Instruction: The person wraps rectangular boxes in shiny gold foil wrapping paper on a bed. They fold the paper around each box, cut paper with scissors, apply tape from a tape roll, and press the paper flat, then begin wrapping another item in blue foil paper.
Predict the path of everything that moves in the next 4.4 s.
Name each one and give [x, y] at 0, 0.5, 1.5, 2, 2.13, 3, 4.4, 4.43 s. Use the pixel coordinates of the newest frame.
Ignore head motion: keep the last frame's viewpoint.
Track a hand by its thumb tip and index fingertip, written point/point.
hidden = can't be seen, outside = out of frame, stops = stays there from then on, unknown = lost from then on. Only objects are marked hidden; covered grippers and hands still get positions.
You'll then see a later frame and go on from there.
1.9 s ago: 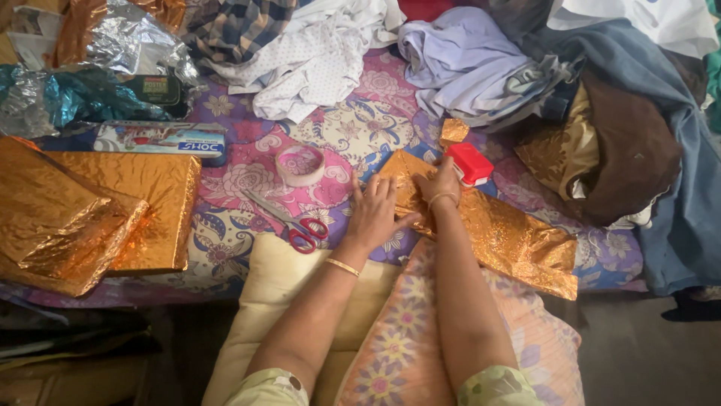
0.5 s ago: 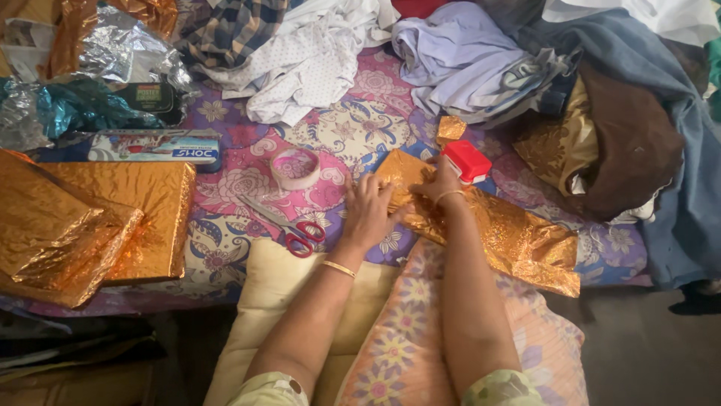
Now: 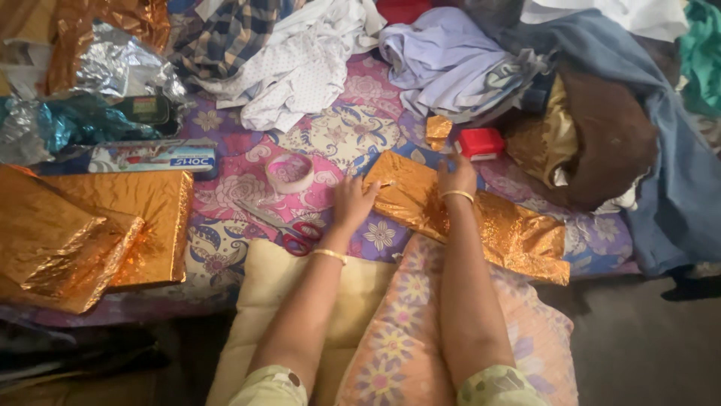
long box in gold foil: [462, 217] [445, 184] [453, 188] [432, 209] [433, 209] [436, 212] [441, 220] [442, 220]
left hand: [382, 175]/[366, 177] [361, 171]/[362, 161] [369, 160]/[368, 146] [354, 182]/[347, 173] [351, 181]/[348, 172] [348, 172]/[338, 173] [348, 186]/[339, 174] [348, 186]/[339, 173]
right hand: [439, 152]/[449, 144] [447, 142]/[434, 162] [501, 166]/[493, 155] [433, 192]/[424, 179] [436, 191]/[426, 181] [373, 165]/[376, 161] [367, 178]/[362, 155] [367, 178]/[363, 158]

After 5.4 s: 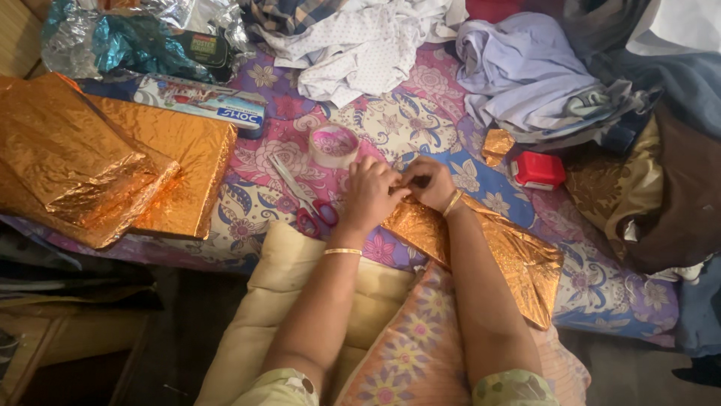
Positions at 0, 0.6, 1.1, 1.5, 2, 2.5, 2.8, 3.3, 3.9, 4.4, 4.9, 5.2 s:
long box in gold foil: [469, 245] [463, 242] [466, 242] [468, 246] [458, 233] [462, 240] [464, 238] [462, 237] [465, 236] [462, 234] [464, 235] [467, 237]
left hand: [404, 192]/[397, 182] [362, 149]/[356, 152] [384, 166]/[375, 167] [388, 169]/[374, 170] [414, 194]/[407, 178] [455, 224]/[453, 180] [453, 222]/[436, 202] [453, 222]/[439, 200] [453, 222]/[438, 198] [446, 219]/[438, 195] [451, 220]/[436, 199] [452, 221]/[437, 201]
right hand: [407, 187]/[405, 181] [409, 188]/[403, 185] [410, 185]/[400, 176] [398, 169]/[395, 170] [485, 171]/[484, 178] [478, 197]/[481, 197] [467, 206]/[465, 200] [460, 210]/[459, 206] [494, 206]/[481, 202] [459, 209]/[458, 188] [478, 212]/[470, 193] [467, 207]/[462, 212]

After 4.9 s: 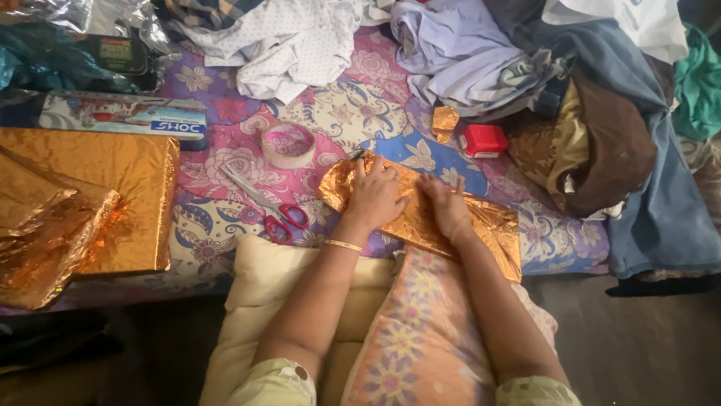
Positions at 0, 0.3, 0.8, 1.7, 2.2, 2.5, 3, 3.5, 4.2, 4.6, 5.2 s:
left hand: [410, 198]/[393, 181] [411, 199]/[394, 183] [381, 198]/[366, 192] [339, 167]/[317, 176] [348, 165]/[350, 164] [346, 171]/[346, 169] [349, 163]/[334, 138] [342, 164]/[351, 156] [322, 180]/[327, 171] [318, 184]/[334, 168] [357, 174]/[354, 171]
right hand: [433, 186]/[422, 170] [422, 183]/[418, 188] [371, 146]/[358, 149] [369, 160]/[366, 142] [371, 149]/[365, 143] [362, 163]/[358, 155] [359, 166]/[362, 140] [370, 160]/[366, 158] [370, 195]/[359, 186] [367, 197]/[354, 188] [362, 200]/[360, 196]

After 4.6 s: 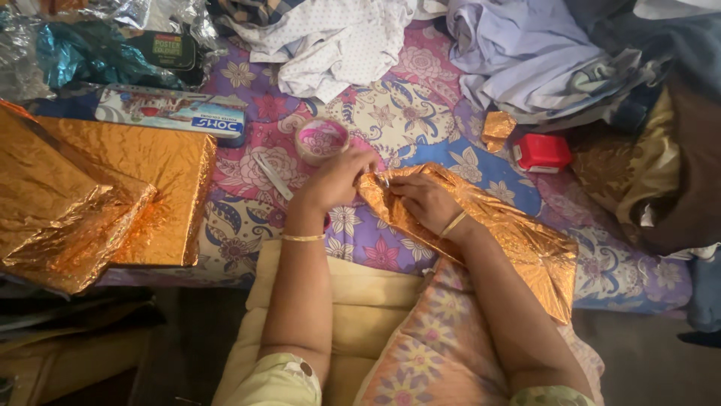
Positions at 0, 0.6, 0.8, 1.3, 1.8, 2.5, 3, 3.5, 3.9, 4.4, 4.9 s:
long box in gold foil: [473, 228] [479, 231] [479, 232] [480, 230] [482, 227] [461, 212] [469, 211] stops
left hand: [356, 184]/[373, 169] [396, 176]/[394, 173] [388, 181]/[384, 174] [384, 184]/[359, 183] [396, 163]/[389, 164] [394, 177]/[395, 169] [408, 181]/[400, 141] [399, 150]/[393, 155] [398, 148]/[394, 139] [415, 183]/[404, 154] [401, 168]/[401, 160]
right hand: [405, 201]/[393, 190] [400, 204]/[398, 200] [410, 192]/[401, 187] [406, 198]/[397, 196] [408, 191]/[404, 178] [406, 159]/[410, 154] [414, 169]/[422, 157] [415, 162]/[423, 130] [411, 166]/[406, 146] [418, 159]/[408, 145] [413, 171]/[412, 130]

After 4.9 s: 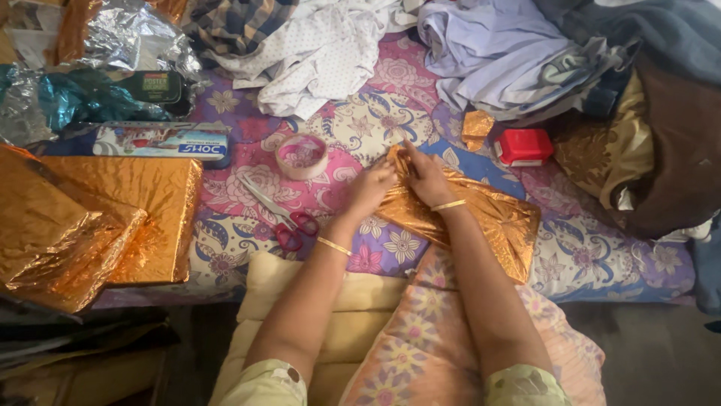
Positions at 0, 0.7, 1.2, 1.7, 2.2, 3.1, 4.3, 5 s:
small red plastic box: [524, 147] [524, 147] [469, 145] [427, 173] [425, 162] [432, 168] stops
red-handled scissors: [281, 214] [281, 214] [281, 214] [281, 214] [281, 214] [281, 214] [314, 196] [304, 208]
roll of clear tape: [301, 157] [301, 157] [301, 157] [301, 157] [301, 157] [320, 140] stops
left hand: [395, 175]/[396, 167] [415, 193]/[413, 177] [408, 194]/[415, 181] [411, 192]/[409, 160] [303, 135]/[295, 128] [310, 179]/[301, 159] [312, 182]/[302, 180] [320, 183]/[312, 178]
right hand: [408, 177]/[403, 137] [492, 152]/[545, 137] [477, 168]/[497, 132] [441, 200]/[433, 155] [435, 176]/[424, 128] [351, 160]/[349, 149] [348, 203]/[349, 188] [350, 222]/[354, 205]

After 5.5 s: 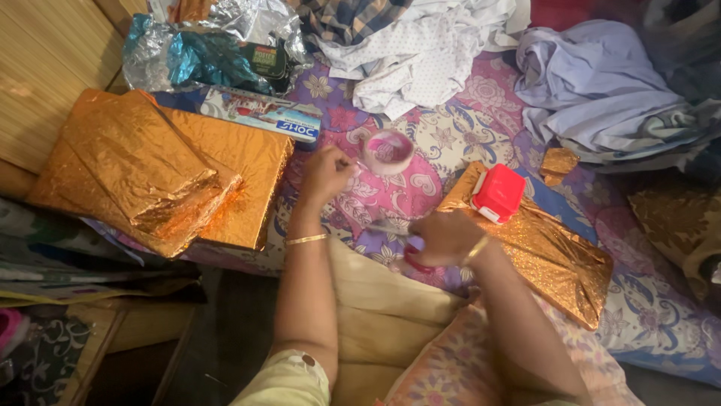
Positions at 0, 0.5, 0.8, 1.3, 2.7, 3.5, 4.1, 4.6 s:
red-handled scissors: [406, 237] [391, 157] [397, 162] [389, 139] [364, 192] stops
roll of clear tape: [388, 151] [388, 151] [394, 151] [401, 135] [404, 145] stops
left hand: [359, 169]/[350, 164] [360, 175]/[353, 172] [353, 170]/[336, 158] [361, 177]/[351, 174] [351, 161]/[345, 169] stops
right hand: [408, 259]/[414, 238] [404, 173]/[406, 156] [410, 175]/[411, 161] [398, 154]/[396, 137] [379, 189]/[370, 220] [371, 191]/[360, 212] [371, 196]/[361, 214] [370, 201]/[361, 215]

